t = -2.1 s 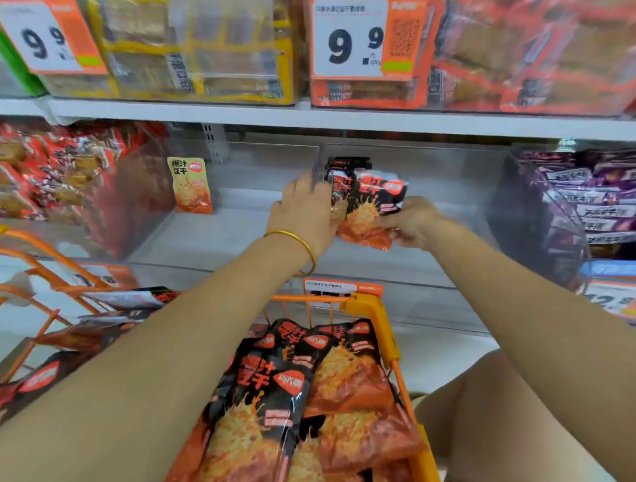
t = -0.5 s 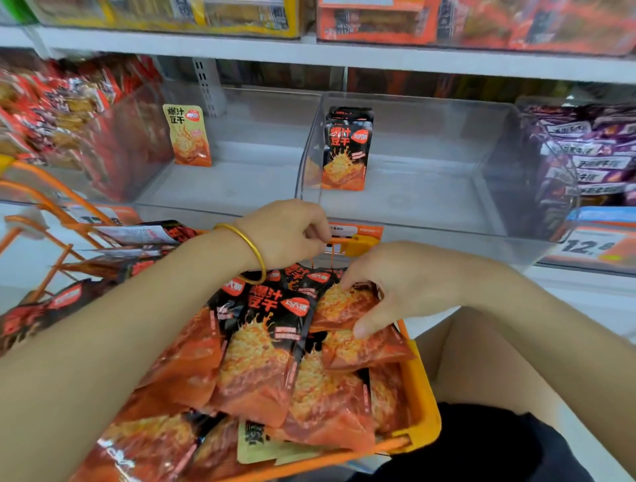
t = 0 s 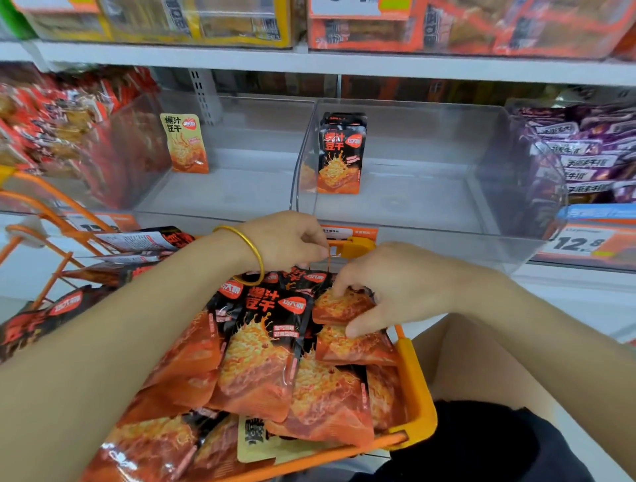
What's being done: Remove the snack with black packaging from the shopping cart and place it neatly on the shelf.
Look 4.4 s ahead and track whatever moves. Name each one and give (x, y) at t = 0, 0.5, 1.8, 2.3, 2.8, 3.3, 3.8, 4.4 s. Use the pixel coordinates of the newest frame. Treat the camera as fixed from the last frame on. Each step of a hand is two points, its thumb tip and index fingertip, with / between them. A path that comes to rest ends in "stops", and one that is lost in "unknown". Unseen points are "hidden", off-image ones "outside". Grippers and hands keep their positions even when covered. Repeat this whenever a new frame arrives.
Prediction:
black and orange snack pouch: (342, 302) (358, 259) (358, 159) (343, 161) (342, 165) stops
left hand: (331, 249)/(333, 251) (323, 229)/(331, 246) (325, 195)/(325, 154) (305, 202)/(311, 179) (302, 209)/(313, 179) (308, 196)/(319, 164) (307, 200)/(317, 169) (307, 213)/(310, 195)
right hand: (352, 306)/(338, 298) (357, 218)/(357, 222) (349, 175)/(357, 156) (336, 175)/(358, 171) (331, 179)/(361, 169) (333, 179)/(362, 162) (332, 181)/(363, 172) (331, 184)/(362, 160)

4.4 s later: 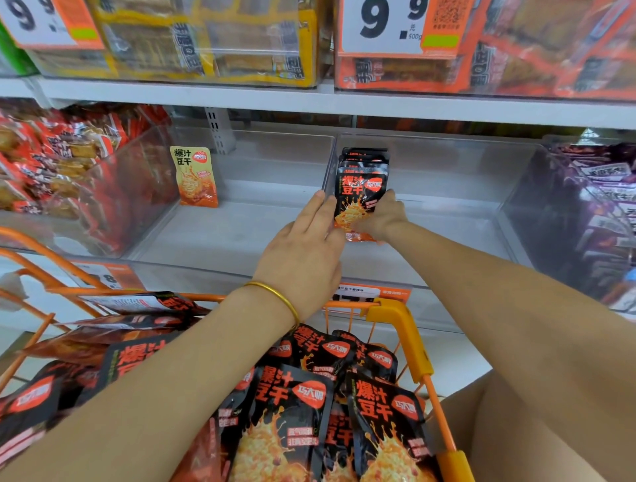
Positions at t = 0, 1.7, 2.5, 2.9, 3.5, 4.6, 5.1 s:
black and orange snack pouch: (359, 205) (368, 266) hidden hidden hidden hidden hidden
black and orange snack pouch: hidden hidden (369, 245) (369, 247) (362, 246) (363, 208) (359, 208)
left hand: (327, 267)/(330, 243) (342, 334)/(355, 328) (331, 203)/(334, 163) (341, 243)/(348, 209) (325, 244)/(336, 220) (319, 252)/(328, 232) (328, 243)/(338, 218)
right hand: (350, 223)/(383, 196) (379, 299)/(376, 291) (385, 243)/(385, 244) (372, 249)/(374, 247) (359, 257)/(360, 246) (355, 224)/(384, 217) (344, 216)/(376, 215)

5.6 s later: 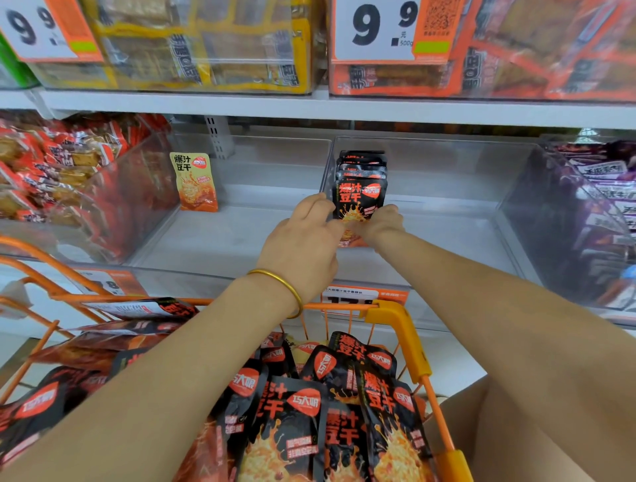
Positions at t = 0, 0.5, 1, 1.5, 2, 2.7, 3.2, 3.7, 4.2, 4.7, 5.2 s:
black and orange snack pouch: (358, 211) (359, 214) (357, 209) (359, 211) (360, 217) (362, 233) (362, 233) (362, 233) hidden hidden hidden
black and orange snack pouch: (394, 437) (394, 437) (394, 437) (394, 437) (394, 437) (394, 437) (354, 351) (389, 197) (358, 219) (357, 231) (362, 247)
left hand: (325, 248)/(335, 225) (327, 248)/(334, 226) (328, 247)/(336, 224) (328, 246)/(336, 223) (333, 244)/(339, 224) (339, 300)/(344, 299) (371, 331)/(357, 339) (332, 222)/(332, 191) (320, 249)/(332, 221) (322, 247)/(332, 222) (335, 285)/(340, 285)
right hand: (342, 220)/(381, 216) (347, 231)/(383, 221) (352, 222)/(384, 211) (347, 227)/(384, 215) (356, 240)/(383, 227) (359, 368)/(352, 345) (363, 303)/(372, 295) (403, 194)/(416, 189) (362, 213)/(384, 193) (363, 223)/(387, 201) (365, 251)/(371, 242)

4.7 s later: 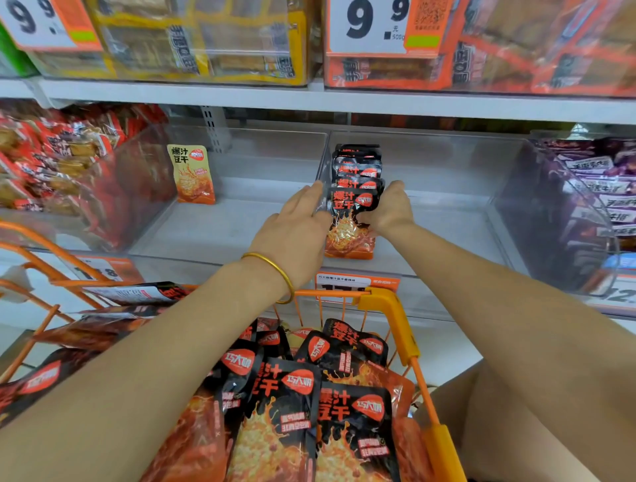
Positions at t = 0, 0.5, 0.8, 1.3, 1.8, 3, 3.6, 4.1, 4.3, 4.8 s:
black and orange snack pouch: (352, 223) (355, 235) (355, 235) (355, 235) hidden hidden hidden hidden hidden hidden
black and orange snack pouch: (351, 368) (351, 368) (353, 379) (356, 325) (360, 233) (352, 216) (354, 213) (353, 218) (353, 225) (353, 238)
black and orange snack pouch: (357, 340) (357, 340) (357, 340) (357, 340) (357, 340) (357, 340) (357, 340) (357, 340) (357, 340) (369, 364)
left hand: (317, 237)/(327, 213) (329, 271)/(334, 273) (313, 281)/(314, 284) (338, 237)/(338, 242) (322, 232)/(328, 202) (311, 231)/(324, 217) (310, 230)/(325, 217) (318, 235)/(324, 228) (340, 286)/(335, 287) (357, 357)/(339, 310)
right hand: (358, 215)/(381, 194) (358, 240)/(364, 231) (332, 373)/(348, 339) (358, 306)/(372, 307) (367, 229)/(372, 224) (345, 226)/(371, 200) (343, 225)/(376, 215) (350, 242)/(363, 232) (356, 217)/(374, 199) (375, 252)/(388, 243)

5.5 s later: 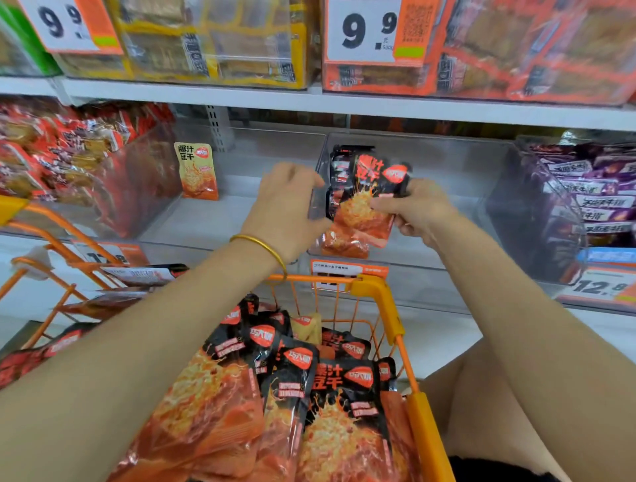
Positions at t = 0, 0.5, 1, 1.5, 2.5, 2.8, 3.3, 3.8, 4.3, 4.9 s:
black and orange snack pouch: (372, 198) (351, 219) (347, 217) (346, 224) (348, 239) hidden hidden hidden hidden hidden
black and orange snack pouch: (345, 425) (345, 425) (345, 425) (345, 425) (397, 335) (379, 214) (349, 234) (348, 227) (346, 222) (347, 218)
left hand: (328, 216)/(318, 179) (326, 235)/(323, 218) (326, 235)/(324, 221) (318, 237)/(317, 226) (354, 316)/(352, 305) (340, 198)/(338, 183) (312, 229)/(320, 194) (309, 229)/(318, 200) stops
right hand: (368, 205)/(382, 202) (344, 223)/(358, 220) (335, 230)/(371, 213) (339, 236)/(372, 217) (377, 305)/(385, 295) (372, 220)/(389, 223) (341, 250)/(354, 234) (343, 244)/(374, 212) (340, 241)/(358, 232) (343, 243)/(357, 236)

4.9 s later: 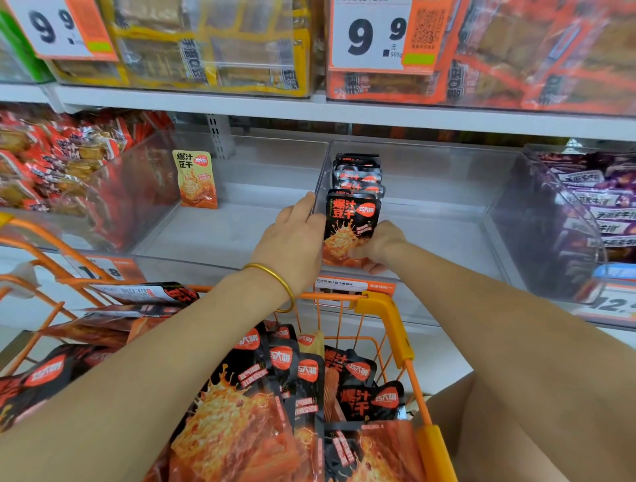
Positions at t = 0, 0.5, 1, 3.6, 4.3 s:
black and orange snack pouch: (350, 229) (349, 235) (348, 252) hidden hidden
black and orange snack pouch: (232, 415) (232, 415) (232, 415) (359, 279) (366, 240)
left hand: (311, 242)/(319, 212) (313, 243)/(323, 208) (292, 287)/(302, 283) (351, 238)/(346, 227) (371, 214)/(373, 204)
right hand: (346, 255)/(361, 247) (348, 259)/(368, 247) (309, 339)/(321, 333) (340, 232)/(343, 246) (389, 265)/(363, 251)

